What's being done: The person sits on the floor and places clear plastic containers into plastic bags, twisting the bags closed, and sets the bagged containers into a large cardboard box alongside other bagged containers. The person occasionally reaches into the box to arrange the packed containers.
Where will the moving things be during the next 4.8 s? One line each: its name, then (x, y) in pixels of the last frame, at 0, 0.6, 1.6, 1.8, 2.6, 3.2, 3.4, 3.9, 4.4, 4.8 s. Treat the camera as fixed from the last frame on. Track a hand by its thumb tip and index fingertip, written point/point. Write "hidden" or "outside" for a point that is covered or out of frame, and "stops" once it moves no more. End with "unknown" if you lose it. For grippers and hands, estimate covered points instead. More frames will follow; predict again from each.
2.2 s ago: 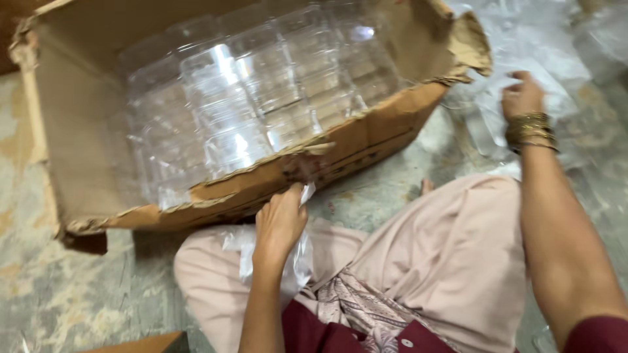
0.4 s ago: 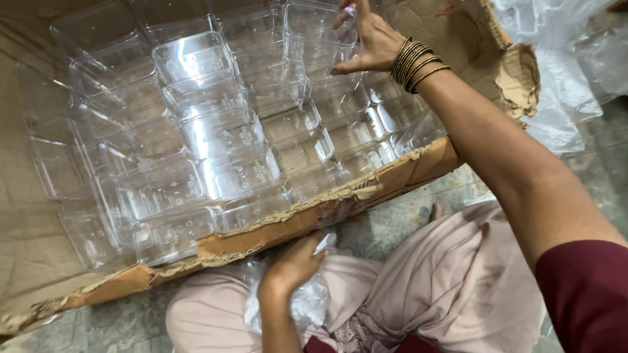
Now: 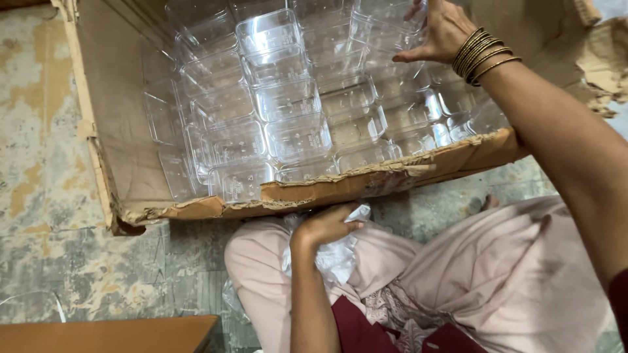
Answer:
bunch of thin plastic bags: (329, 255) (330, 241) (325, 235) (328, 240) (334, 248) (331, 241) (330, 240) (332, 248) (334, 248) (330, 242)
clear plastic container: (385, 27) (397, 17) (423, 79) (425, 205) (406, 210) (406, 210) (406, 210) hidden hidden hidden
clear plastic container: hidden hidden hidden hidden (468, 116) (479, 86) (461, 228) (409, 208) stops
clear plastic container: hidden hidden hidden hidden hidden hidden hidden hidden (436, 19) (443, 214)
left hand: (361, 225)/(358, 204) (361, 216)/(359, 191) (352, 206)/(350, 193) (357, 207)/(357, 191) (364, 217)/(366, 194) (358, 212)/(359, 191) (358, 212)/(361, 197) (358, 215)/(358, 195) (361, 216)/(364, 194) (356, 212)/(357, 195)
right hand: (392, 59)/outside (387, 58)/outside (463, 91)/(502, 1) (467, 227)/(446, 164) (481, 124)/(464, 108) (513, 110)/(486, 53) (494, 217)/(454, 181) (453, 142)/(447, 131) (464, 4)/(464, 6) (466, 205)/(438, 188)

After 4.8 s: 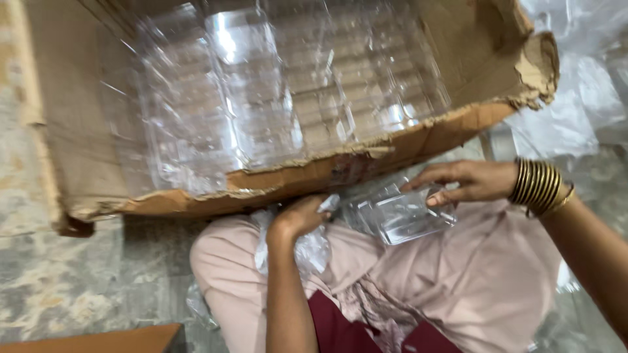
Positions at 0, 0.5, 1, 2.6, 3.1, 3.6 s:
bunch of thin plastic bags: (302, 247) (316, 235) (327, 233) (311, 227) (324, 229) (319, 201)
clear plastic container: (412, 214) (395, 205) stops
clear plastic container: hidden (263, 134) (282, 126) (411, 204) stops
left hand: (329, 216)/(329, 200) (336, 208)/(335, 195) (350, 210)/(351, 194) (341, 205)/(338, 186) (365, 235)/(370, 214) (368, 217)/(370, 198)
right hand: (432, 204)/(406, 190) (320, 134)/(312, 127) (291, 159)/(269, 156) (419, 213)/(412, 153) (412, 190)/(415, 150) (397, 146)/(401, 131)

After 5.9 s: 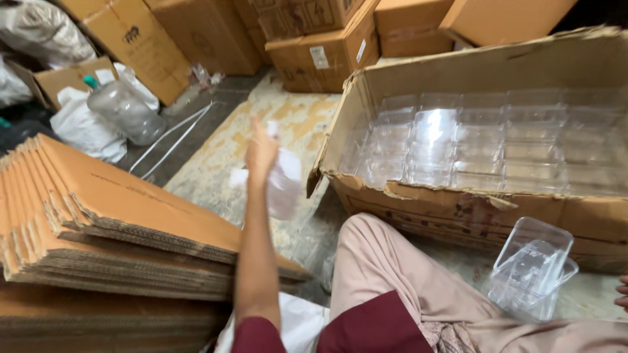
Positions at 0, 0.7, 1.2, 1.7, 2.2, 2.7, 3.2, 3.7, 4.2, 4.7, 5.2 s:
bunch of thin plastic bags: (278, 179) (271, 158) (227, 131) (456, 293) (462, 334) (473, 349) (478, 350) (459, 334) (455, 332) (455, 331) (469, 344)
clear plastic container: (533, 255) (533, 255) (533, 255) (533, 255) (533, 255) (533, 255) (533, 255) (533, 255) (557, 278) (568, 281) (568, 281)
left hand: (280, 134)/(255, 110) (280, 113)/(279, 109) (176, 106)/(177, 110) (449, 247)/(467, 240) (470, 275)/(483, 272) (493, 310)/(475, 315) (493, 309)/(482, 314) (468, 291)/(454, 300) (471, 293)/(454, 297) (480, 291)/(462, 300) (488, 306)/(480, 309)

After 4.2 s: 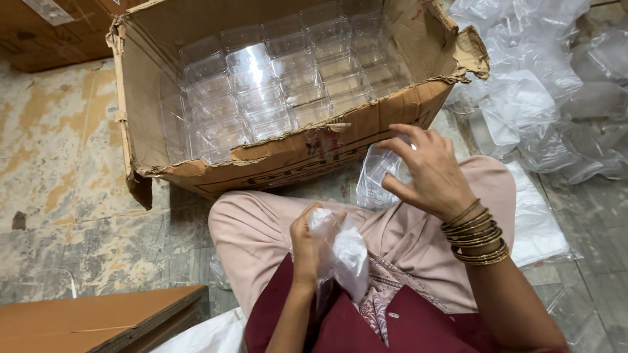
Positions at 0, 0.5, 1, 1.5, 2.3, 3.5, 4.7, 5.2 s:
bunch of thin plastic bags: (343, 251) (344, 252) (357, 255) (358, 257) (345, 286) (349, 209) (355, 236) (360, 241)
clear plastic container: (388, 169) (394, 167) (394, 167) (394, 167) (394, 167) (378, 185) hidden hidden
thin translucent plastic bag: hidden hidden hidden hidden (383, 242) (374, 202) hidden hidden
left hand: (341, 213)/(331, 224) (347, 209)/(338, 224) (356, 217)/(352, 222) (357, 221)/(353, 225) (351, 240)/(352, 242) (359, 158)/(353, 165) (344, 191)/(352, 195) (357, 197)/(348, 206)
right hand: (387, 179)/(385, 145) (359, 257)/(352, 240) (371, 220)/(370, 222) (368, 229)/(368, 223) (415, 216)/(401, 211) (410, 179)/(392, 156) (532, 74)/(542, 66) (364, 208)/(364, 205)

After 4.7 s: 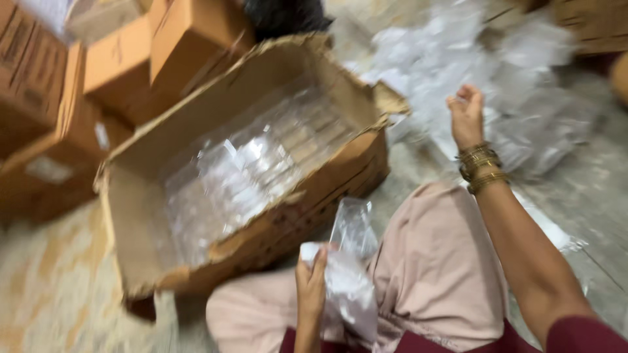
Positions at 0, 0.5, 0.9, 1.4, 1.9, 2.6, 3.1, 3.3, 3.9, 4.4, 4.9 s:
bunch of thin plastic bags: (347, 290) (347, 295) (354, 295) (353, 298) (355, 299) (352, 299) (342, 308) (337, 306) (317, 305) (354, 306) (356, 308)
left hand: (324, 249)/(334, 250) (331, 253)/(327, 264) (337, 255)/(333, 254) (335, 256)/(335, 257) (340, 254)/(337, 258) (338, 257)/(336, 261) (331, 271)/(330, 267) (328, 265)/(324, 276) (336, 262)/(327, 276) (333, 264)/(333, 274) (340, 266)/(336, 266)
right hand: (449, 95)/(454, 86) (340, 262)/(341, 258) (352, 257)/(352, 257) (357, 255)/(355, 255) (355, 257)/(354, 255) (361, 248)/(363, 241) (371, 250)/(332, 219) (362, 241)/(353, 197) (354, 324)/(338, 270) (354, 275)/(351, 266) (354, 264)/(352, 261)

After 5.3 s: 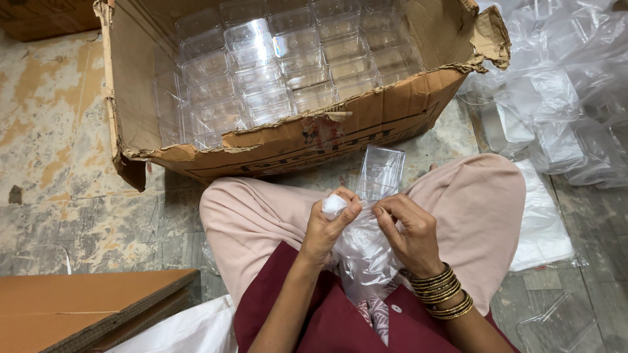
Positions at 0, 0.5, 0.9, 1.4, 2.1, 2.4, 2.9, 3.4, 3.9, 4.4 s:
bunch of thin plastic bags: (363, 251) (363, 251) (361, 255) (359, 249) (364, 259) (361, 259) (333, 234) (318, 206) (321, 204) (340, 216)
clear plastic container: (382, 173) (382, 173) (382, 173) (382, 173) (382, 173) (382, 173) (382, 173) (371, 190) (358, 190) (382, 219)
thin translucent plastic bag: hidden hidden hidden hidden hidden hidden (371, 227) (361, 210) (352, 202) (374, 221)
left hand: (359, 207)/(355, 208) (359, 209)/(356, 212) (347, 205)/(349, 213) (356, 206)/(354, 211) (358, 220)/(357, 210) (348, 215)/(347, 217) (334, 224)/(335, 221) (348, 170)/(346, 175) (346, 166)/(347, 170) (351, 181)/(352, 185)
right hand: (376, 209)/(376, 208) (379, 208)/(378, 204) (383, 207)/(382, 205) (373, 217)/(373, 207) (382, 216)/(377, 213) (376, 219)/(375, 216) (397, 208)/(392, 191) (395, 175)/(384, 158) (384, 185)/(376, 166) (419, 189)/(420, 192)

